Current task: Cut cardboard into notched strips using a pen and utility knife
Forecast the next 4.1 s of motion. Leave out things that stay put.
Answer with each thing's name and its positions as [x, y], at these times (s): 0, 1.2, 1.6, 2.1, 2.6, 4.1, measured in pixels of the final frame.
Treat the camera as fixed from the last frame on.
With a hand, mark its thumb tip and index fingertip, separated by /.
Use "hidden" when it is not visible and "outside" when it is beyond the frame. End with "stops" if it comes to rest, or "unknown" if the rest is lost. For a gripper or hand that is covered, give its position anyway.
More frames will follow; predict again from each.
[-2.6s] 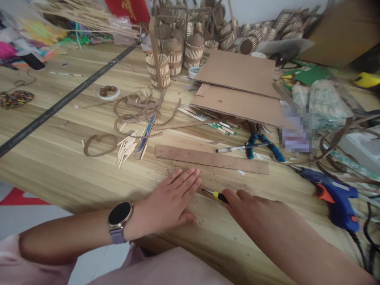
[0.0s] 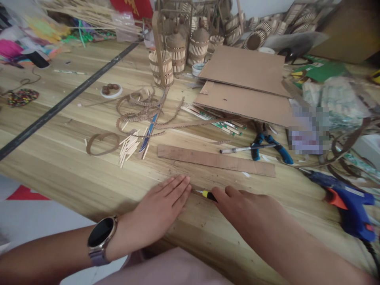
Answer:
yellow and black utility knife: [211, 196] hidden [205, 192] [203, 194] [224, 202] hidden
left hand: [179, 203]/[190, 187] [178, 201]/[186, 188] [174, 199]/[184, 191] [172, 200]/[185, 191] [172, 199]/[184, 191] [188, 195]/[188, 191]

